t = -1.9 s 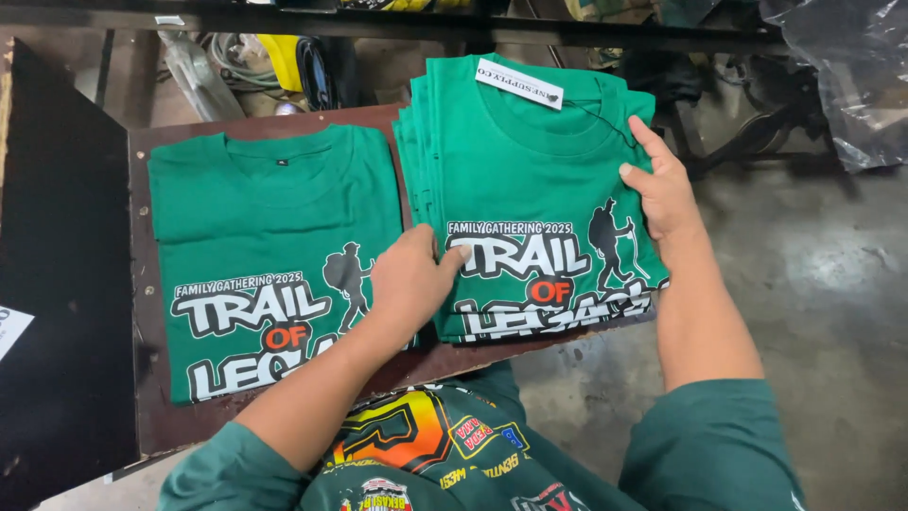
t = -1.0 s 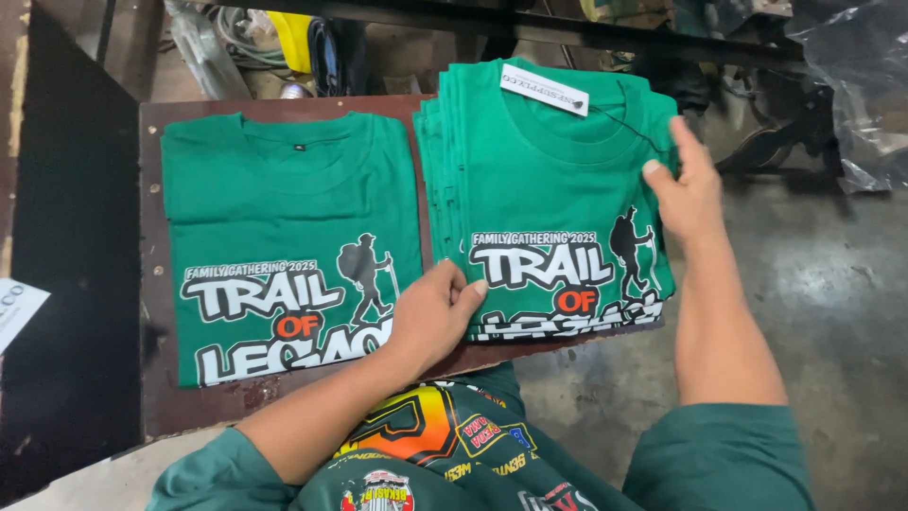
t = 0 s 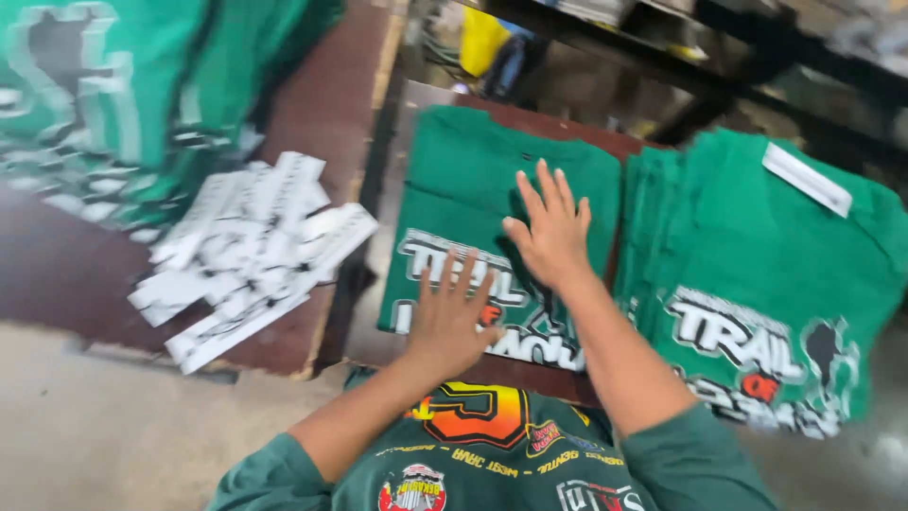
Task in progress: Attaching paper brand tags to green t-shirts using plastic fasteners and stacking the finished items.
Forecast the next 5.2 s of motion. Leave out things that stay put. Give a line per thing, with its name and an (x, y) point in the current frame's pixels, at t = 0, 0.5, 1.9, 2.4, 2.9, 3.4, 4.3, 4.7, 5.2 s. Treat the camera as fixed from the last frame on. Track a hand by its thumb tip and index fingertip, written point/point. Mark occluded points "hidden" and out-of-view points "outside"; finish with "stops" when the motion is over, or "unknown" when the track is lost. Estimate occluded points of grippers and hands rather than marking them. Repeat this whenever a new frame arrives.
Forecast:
white paper brand tag with black string fastener: hidden hidden (283, 162) (218, 87) (303, 103) (316, 63) (567, 163) (512, 229) (476, 243)
left hand: (504, 332)/(491, 276) (483, 310)/(476, 260) (252, 155)/(254, 148) (188, 103)/(178, 146) (264, 137)/(276, 144) (206, 142)/(217, 147) (497, 191)/(516, 197) (475, 183)/(477, 178) (441, 181)/(457, 173)
right hand: (508, 228)/(521, 183) (489, 224)/(506, 180) (314, 126)/(317, 143) (387, 128)/(361, 141) (285, 190)/(281, 173) (296, 126)/(301, 131) (533, 196)/(533, 195) (501, 257)/(501, 259) (505, 238)/(501, 220)

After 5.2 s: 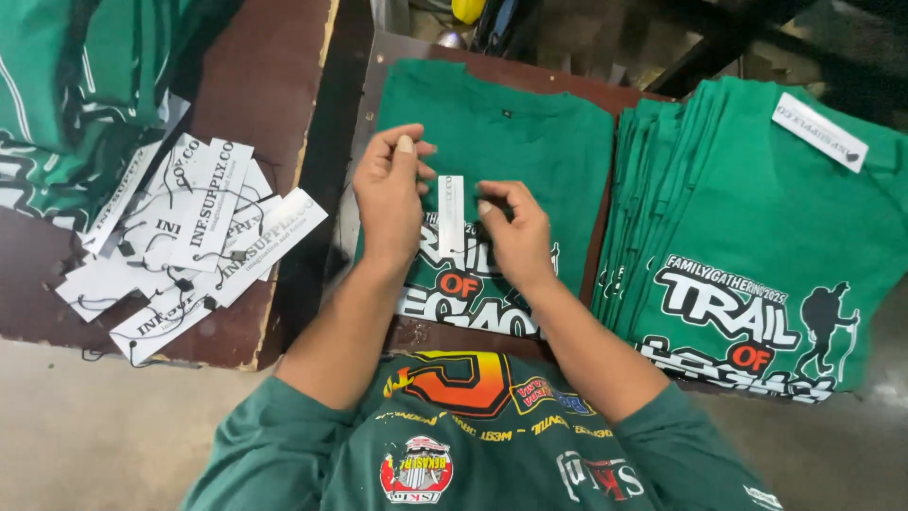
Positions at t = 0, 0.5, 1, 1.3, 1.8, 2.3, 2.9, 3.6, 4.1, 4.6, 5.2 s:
white paper brand tag with black string fastener: (451, 216) (451, 216) (442, 212) (441, 208) (456, 204) (452, 201) (459, 212) (444, 187) (433, 189) stops
left hand: (407, 149)/(424, 139) (393, 225)/(389, 215) (432, 231)/(433, 223) (443, 222)/(446, 211) (470, 222)/(470, 209) (455, 224)/(461, 210) (482, 254)/(486, 244) (432, 108)/(441, 112) (491, 106)/(485, 108) (499, 110)/(495, 111) (503, 107)/(496, 113)
right hand: (483, 209)/(479, 189) (495, 218)/(492, 204) (467, 242)/(472, 209) (475, 237)/(474, 219) (466, 239)/(469, 240) (476, 235)/(476, 248) (489, 248)/(502, 266) (539, 110)/(537, 112) (509, 122)/(513, 113) (514, 106)/(523, 113) (517, 120)/(521, 107)

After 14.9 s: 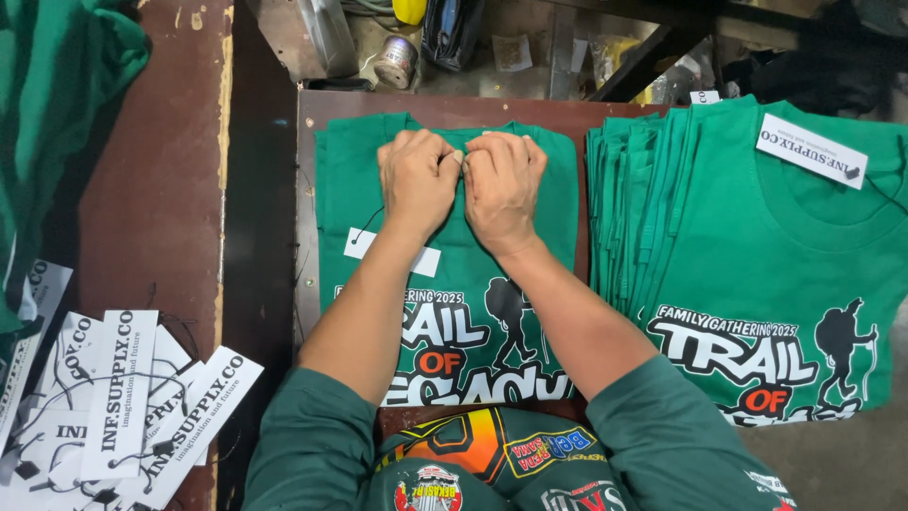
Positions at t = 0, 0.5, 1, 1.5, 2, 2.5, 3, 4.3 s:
white paper brand tag with black string fastener: (393, 251) (393, 253) (392, 255) (391, 254) (394, 253) (393, 254) (408, 256) (433, 236)
left hand: (457, 156)/(449, 166) (455, 156)/(444, 170) (457, 158)/(447, 169) (453, 153)/(446, 161) (453, 152)/(448, 162) (450, 147)/(449, 153) (447, 155)/(450, 145) (451, 121)/(451, 118)
right hand: (465, 154)/(471, 171) (465, 154)/(471, 174) (465, 156)/(473, 177) (484, 154)/(482, 158) (468, 162)/(471, 166) (484, 152)/(485, 164) (538, 140)/(540, 146) (588, 187)/(587, 202)

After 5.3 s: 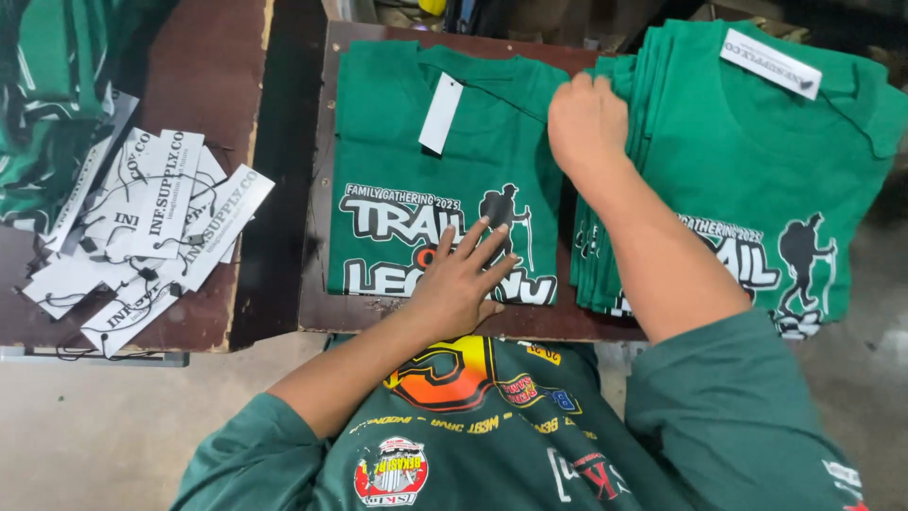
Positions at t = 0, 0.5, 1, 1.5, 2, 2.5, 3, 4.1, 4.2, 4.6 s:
white paper brand tag with black string fastener: (441, 114) (441, 114) (441, 114) (441, 114) (441, 114) (441, 114) (441, 114) outside outside (820, 109)
folded green printed t-shirt: (448, 176) (448, 176) (448, 176) (441, 181) (436, 186) (440, 182) (441, 180) (829, 107) (830, 156) (715, 188)
left hand: (501, 310)/(514, 258) (495, 305)/(505, 266) (489, 306)/(499, 259) (452, 252)/(466, 235) (467, 274)/(479, 258) (467, 296)/(476, 257) (394, 288)/(410, 249) (787, 262)/(821, 214) (769, 299)/(803, 259) (701, 155)/(663, 116)
right hand: (580, 116)/(574, 106) (606, 123)/(599, 126) (505, 236)/(513, 190) (607, 198)/(596, 162) (534, 136)/(558, 105) (523, 133)/(554, 85) (526, 145)/(550, 93) unknown

